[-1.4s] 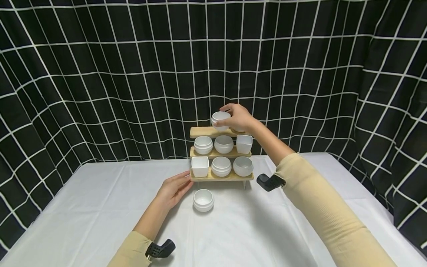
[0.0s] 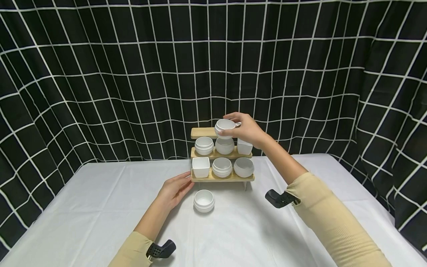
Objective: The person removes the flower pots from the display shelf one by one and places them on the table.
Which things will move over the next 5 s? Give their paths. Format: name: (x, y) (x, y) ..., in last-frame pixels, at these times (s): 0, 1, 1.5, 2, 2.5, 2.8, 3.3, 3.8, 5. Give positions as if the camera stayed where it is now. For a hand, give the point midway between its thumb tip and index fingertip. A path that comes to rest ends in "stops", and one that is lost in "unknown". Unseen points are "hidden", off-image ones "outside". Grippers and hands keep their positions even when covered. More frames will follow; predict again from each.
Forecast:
round white ceramic flower pot: (225, 128) (228, 134) (228, 138) (230, 145) (230, 153) (231, 157) (230, 166) (230, 173) (228, 185)
right hand: (230, 126) (233, 133) (234, 137) (234, 141) (235, 149) (235, 154) (235, 161) (234, 168) (233, 180)

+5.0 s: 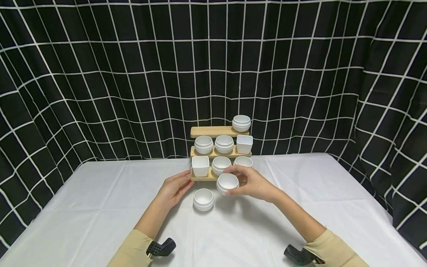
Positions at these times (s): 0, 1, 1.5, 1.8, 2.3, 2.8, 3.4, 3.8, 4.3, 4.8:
round white ceramic flower pot: (228, 184) (227, 193) (228, 196) stops
right hand: (233, 179) (233, 187) (234, 190) (235, 191) (234, 193) (234, 193) (235, 189) (236, 187) (237, 184) (239, 179)

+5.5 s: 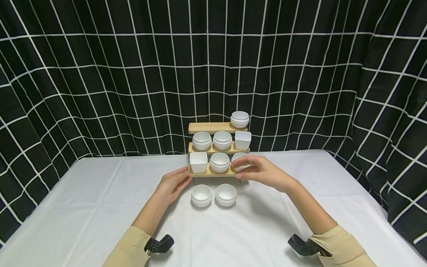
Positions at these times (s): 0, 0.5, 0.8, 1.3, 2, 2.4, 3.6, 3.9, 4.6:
right hand: (242, 168) (242, 163) (242, 158) (243, 148) (247, 134) (249, 129) (250, 119) (251, 118) (252, 115)

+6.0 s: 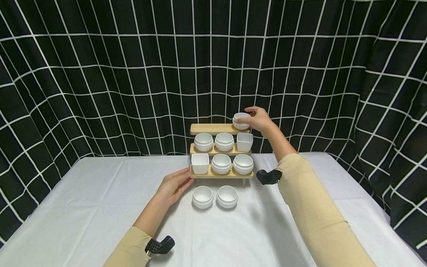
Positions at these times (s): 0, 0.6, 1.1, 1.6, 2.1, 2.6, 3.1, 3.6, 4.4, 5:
round white ceramic flower pot: (242, 121) (242, 121) (243, 121) (244, 120) (245, 119) (246, 119) (247, 120) (247, 124) (249, 128) (252, 132)
right hand: (247, 117) (247, 119) (248, 119) (249, 118) (250, 117) (250, 117) (252, 119) (251, 123) (253, 127) (255, 130)

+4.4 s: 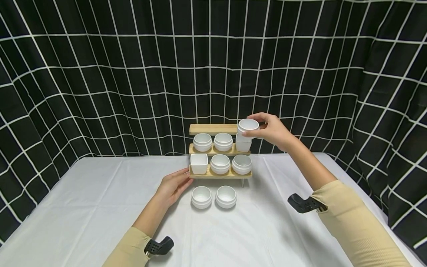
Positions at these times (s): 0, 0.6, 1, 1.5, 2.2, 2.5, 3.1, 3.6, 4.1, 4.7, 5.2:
round white ceramic flower pot: (248, 128) (251, 132) (252, 135) (253, 140) (255, 150) (254, 155) (255, 165) (256, 174) (255, 179) (253, 184) (252, 187)
right hand: (252, 127) (254, 131) (255, 134) (256, 138) (257, 147) (257, 152) (259, 161) (259, 168) (258, 173) (256, 178) (256, 181)

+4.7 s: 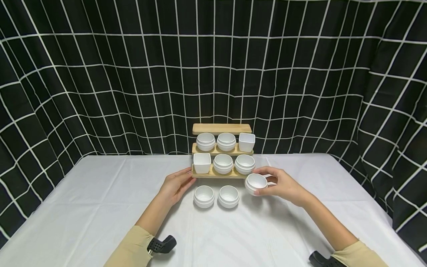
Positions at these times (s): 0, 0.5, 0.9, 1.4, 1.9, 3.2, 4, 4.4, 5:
round white ceramic flower pot: (256, 184) (255, 187) (256, 190) (255, 194) stops
right hand: (259, 178) (259, 181) (259, 184) (258, 188) (258, 190) (258, 187) (262, 181) (264, 178) (266, 175)

